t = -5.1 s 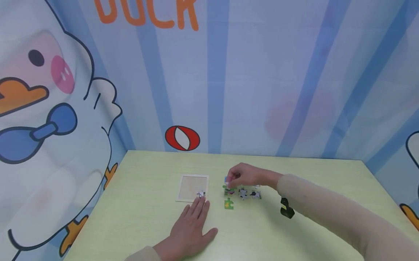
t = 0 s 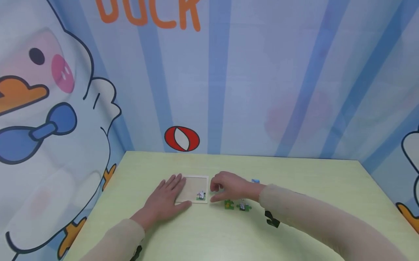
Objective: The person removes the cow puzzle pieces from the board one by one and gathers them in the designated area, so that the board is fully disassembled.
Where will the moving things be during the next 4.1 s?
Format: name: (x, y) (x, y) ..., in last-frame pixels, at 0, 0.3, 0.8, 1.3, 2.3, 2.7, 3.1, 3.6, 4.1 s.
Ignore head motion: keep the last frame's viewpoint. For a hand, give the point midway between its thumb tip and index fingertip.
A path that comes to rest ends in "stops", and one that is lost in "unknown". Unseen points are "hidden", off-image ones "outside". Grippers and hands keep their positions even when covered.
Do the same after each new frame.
right hand: (212, 192) (210, 193) (206, 189) (201, 189) stops

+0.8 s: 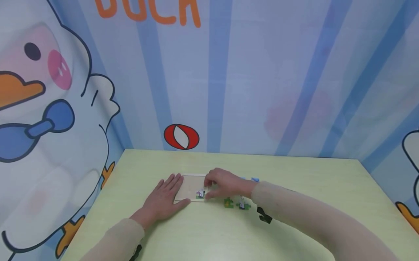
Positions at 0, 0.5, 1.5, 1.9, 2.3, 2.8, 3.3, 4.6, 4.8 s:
white and green puzzle corner piece: (200, 194) (200, 194) (200, 194) (200, 194) (200, 194) (200, 193) (200, 194) (219, 188) (223, 188)
right hand: (205, 188) (201, 188) (201, 188) (201, 188) (200, 188) (201, 187) (201, 187) (219, 181) (223, 182)

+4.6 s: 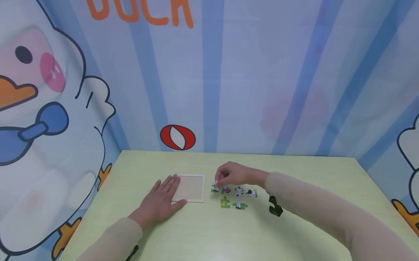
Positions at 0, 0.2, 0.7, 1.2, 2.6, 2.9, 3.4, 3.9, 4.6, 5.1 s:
white and green puzzle corner piece: (215, 188) (219, 187) (229, 187) (239, 192) (254, 203) stops
right hand: (216, 181) (219, 181) (229, 181) (238, 184) (251, 193) (251, 194) (251, 195) (250, 196) (249, 197) (258, 189)

